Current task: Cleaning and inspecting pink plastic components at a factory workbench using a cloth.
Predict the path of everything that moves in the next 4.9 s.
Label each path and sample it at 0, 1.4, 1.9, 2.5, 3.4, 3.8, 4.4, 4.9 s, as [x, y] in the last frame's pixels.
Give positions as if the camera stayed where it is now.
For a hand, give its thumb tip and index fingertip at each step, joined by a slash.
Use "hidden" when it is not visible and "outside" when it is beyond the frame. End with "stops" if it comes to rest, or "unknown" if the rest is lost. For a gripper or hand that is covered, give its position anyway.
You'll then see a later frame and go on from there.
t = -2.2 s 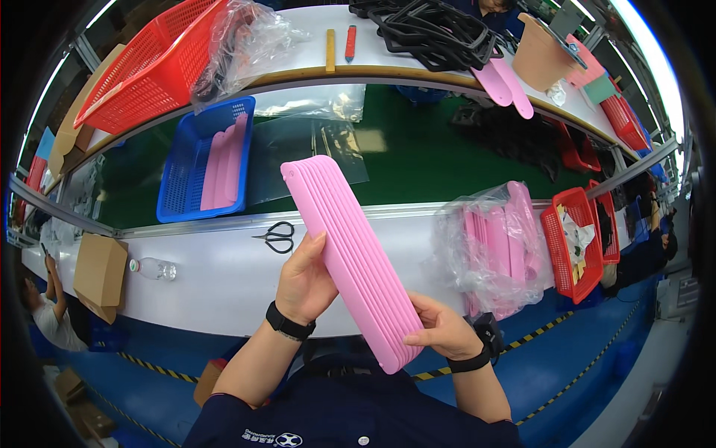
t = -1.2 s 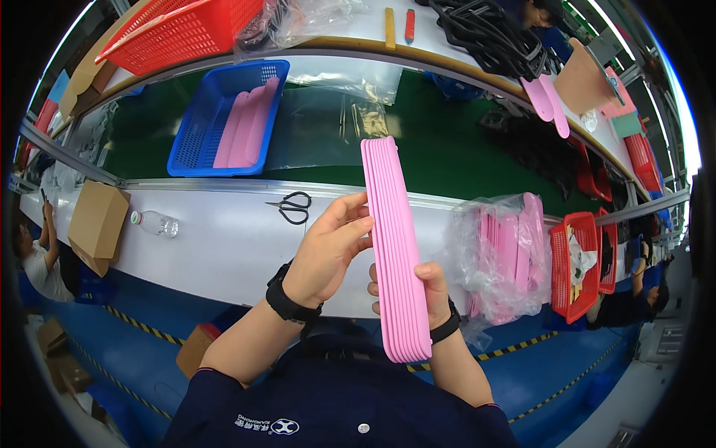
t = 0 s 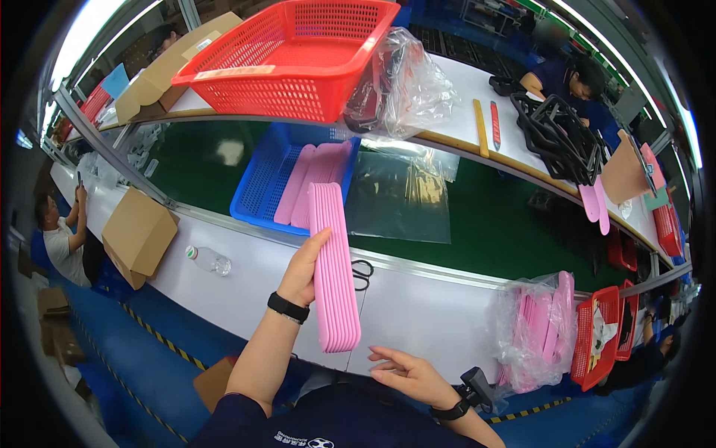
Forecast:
stack of pink plastic strips: [333, 269] [332, 196] [325, 186] stops
stack of pink plastic strips: hidden hidden hidden [509, 309] [504, 306] [505, 307] [518, 328] [510, 328]
left hand: [322, 228]/[335, 236] [315, 181]/[296, 174] [334, 195]/[338, 184] [518, 354]/[518, 345] [500, 312]/[504, 295] [490, 306]/[494, 302] [511, 335]/[505, 332] [503, 324]/[503, 318]
right hand: [377, 375]/[373, 347] [365, 358]/[364, 346] [461, 377]/[461, 368] [523, 328]/[521, 321] [494, 297]/[511, 293] [493, 298]/[518, 284] [526, 303]/[520, 291] [512, 305]/[510, 296]

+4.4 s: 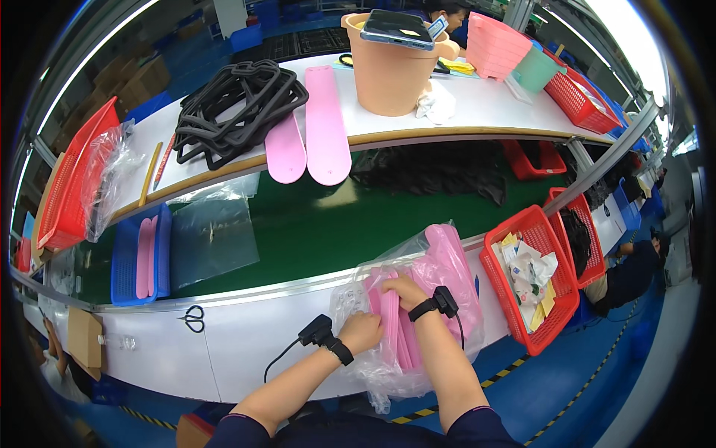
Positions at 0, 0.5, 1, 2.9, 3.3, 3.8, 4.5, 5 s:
stack of pink plastic strips: [387, 317] [385, 317] [375, 316] [230, 335] [183, 329] [173, 327] [188, 343] [198, 343]
left hand: [378, 328]/[375, 325] [373, 316]/[376, 307] [366, 316]/[364, 303] [207, 326]/[229, 293] [154, 297]/[181, 286] [156, 304]/[185, 298] [166, 313]/[192, 318] [183, 321]/[208, 317]
right hand: [382, 286]/[376, 273] [371, 292]/[372, 281] [367, 308]/[380, 286] [317, 415]/[313, 364] [228, 415]/[237, 367] [202, 407]/[206, 359] [246, 366]/[265, 328] [222, 402]/[233, 363]

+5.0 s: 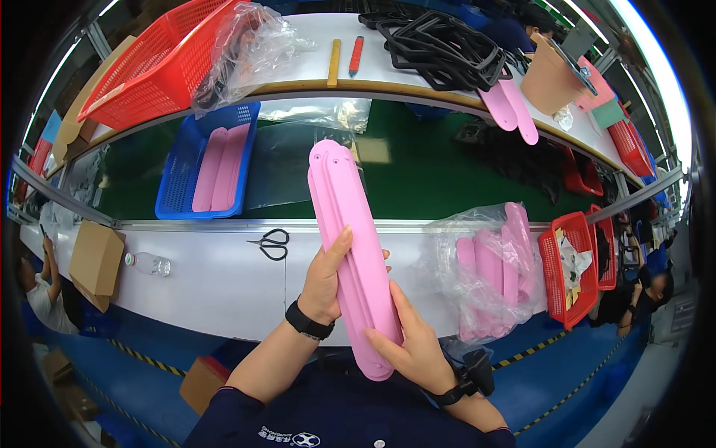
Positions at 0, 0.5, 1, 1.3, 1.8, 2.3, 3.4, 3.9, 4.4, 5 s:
stack of pink plastic strips: [354, 260] [345, 265] [331, 267] [332, 267] [345, 259] [340, 271] [341, 267] [343, 278] [335, 271] [369, 281]
pink plastic strip: hidden [398, 255] [397, 271] [395, 270] [392, 265] [392, 265] hidden hidden hidden hidden
pink plastic strip: hidden hidden hidden hidden hidden [415, 268] [412, 239] stops
pink plastic strip: hidden hidden hidden hidden hidden hidden [356, 254] [395, 256] [384, 256] [397, 260]
left hand: [347, 231]/[367, 232] [335, 233]/[359, 232] [313, 229]/[345, 231] [298, 219]/[348, 226] [324, 226]/[371, 235] [318, 230]/[359, 233] [331, 226]/[361, 234] [331, 226]/[356, 235] [344, 243]/[353, 236] [395, 282]/[396, 255]
right hand: [373, 332]/[391, 285] [409, 322]/[399, 281] [397, 317]/[400, 272] [392, 307]/[405, 282] [348, 335]/[382, 279] [414, 321]/[403, 288] [362, 339]/[379, 280] [402, 330]/[385, 281] [394, 321]/[388, 282] [403, 350]/[412, 307]

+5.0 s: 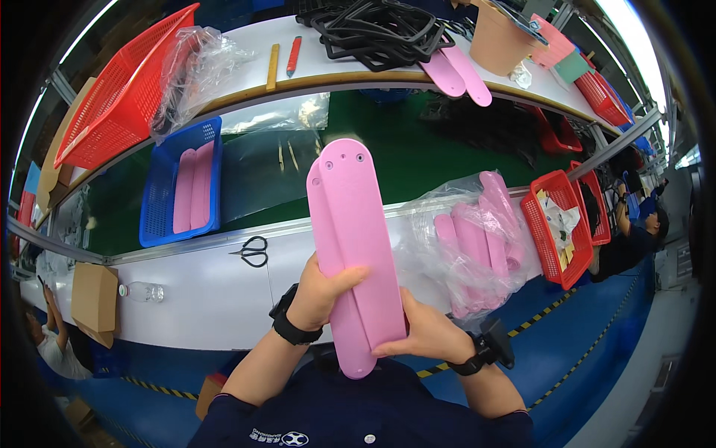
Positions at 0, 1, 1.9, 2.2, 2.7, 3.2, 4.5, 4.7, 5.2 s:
stack of pink plastic strips: [338, 271] [327, 272] [324, 272] [319, 271] [320, 271] [324, 273] [308, 269] [314, 266] [327, 262]
pink plastic strip: [365, 246] [345, 236] [340, 233] [335, 231] [335, 232] [339, 234] [379, 259] [381, 258] [370, 252]
left hand: [362, 268]/[363, 241] [355, 259]/[354, 231] [352, 260]/[348, 235] [346, 258]/[345, 234] [346, 256]/[343, 234] [348, 258]/[347, 235] [268, 221]/[308, 226] [272, 221]/[315, 223] [328, 223]/[330, 214]
right hand: [387, 336]/[391, 291] [385, 324]/[391, 306] [389, 312]/[385, 299] [390, 322]/[389, 313] [386, 316]/[382, 300] [386, 310]/[381, 300] [383, 292]/[395, 263] [384, 291]/[394, 265] [361, 327]/[362, 274]

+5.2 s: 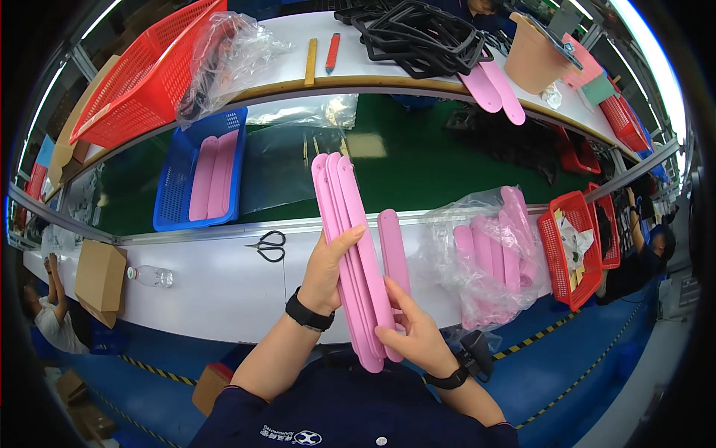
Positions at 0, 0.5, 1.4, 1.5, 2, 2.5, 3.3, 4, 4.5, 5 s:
stack of pink plastic strips: [350, 264] [337, 268] [331, 265] [338, 264] [356, 265] [386, 273] [403, 281] [419, 293] [384, 269] [405, 280]
pink plastic strip: [368, 258] [396, 260] [391, 266] [403, 274] stops
left hand: [355, 226]/[356, 216] [307, 210]/[348, 218] [305, 215]/[336, 217] [316, 216]/[343, 219] [330, 215]/[372, 226] [367, 228]/[410, 245] [388, 251]/[404, 242] [416, 268]/[438, 278] [373, 230]/[404, 239] [395, 252]/[422, 261]
right hand: [378, 332]/[383, 279] [427, 294]/[390, 282] [380, 298]/[391, 275] [376, 306]/[380, 271] [357, 325]/[379, 274] [416, 286]/[398, 291] [360, 300]/[387, 243] [510, 195]/[546, 176] [410, 289]/[408, 274] [458, 249]/[451, 239]

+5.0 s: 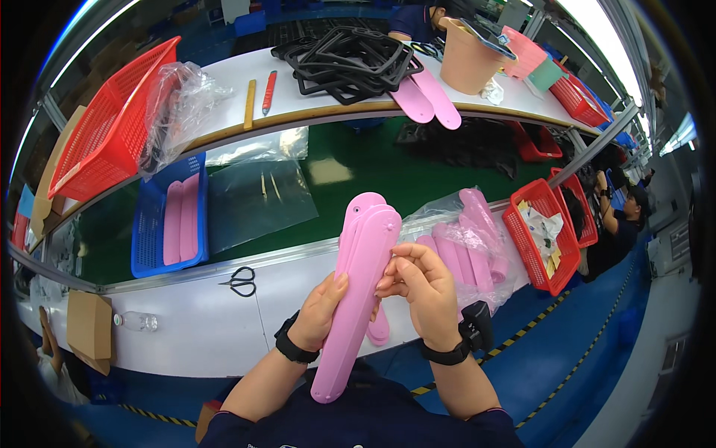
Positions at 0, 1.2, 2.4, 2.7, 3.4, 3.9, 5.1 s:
stack of pink plastic strips: [356, 298] [338, 299] [311, 293] [308, 298] [281, 300] [292, 277] [285, 277]
pink plastic strip: hidden [354, 294] [453, 275] [401, 277] [379, 292] [356, 286] [356, 286]
left hand: [342, 273]/[373, 277] [338, 241]/[346, 243] [315, 259]/[316, 244] [311, 263]/[312, 249] [250, 250]/[281, 253] [256, 230]/[296, 238] [240, 231]/[280, 231]
right hand: [401, 261]/[395, 253] [368, 320]/[343, 304] [436, 253]/[417, 244] [438, 255]/[377, 252] [368, 292]/[378, 264] [348, 306]/[338, 295] [374, 369]/[373, 339]

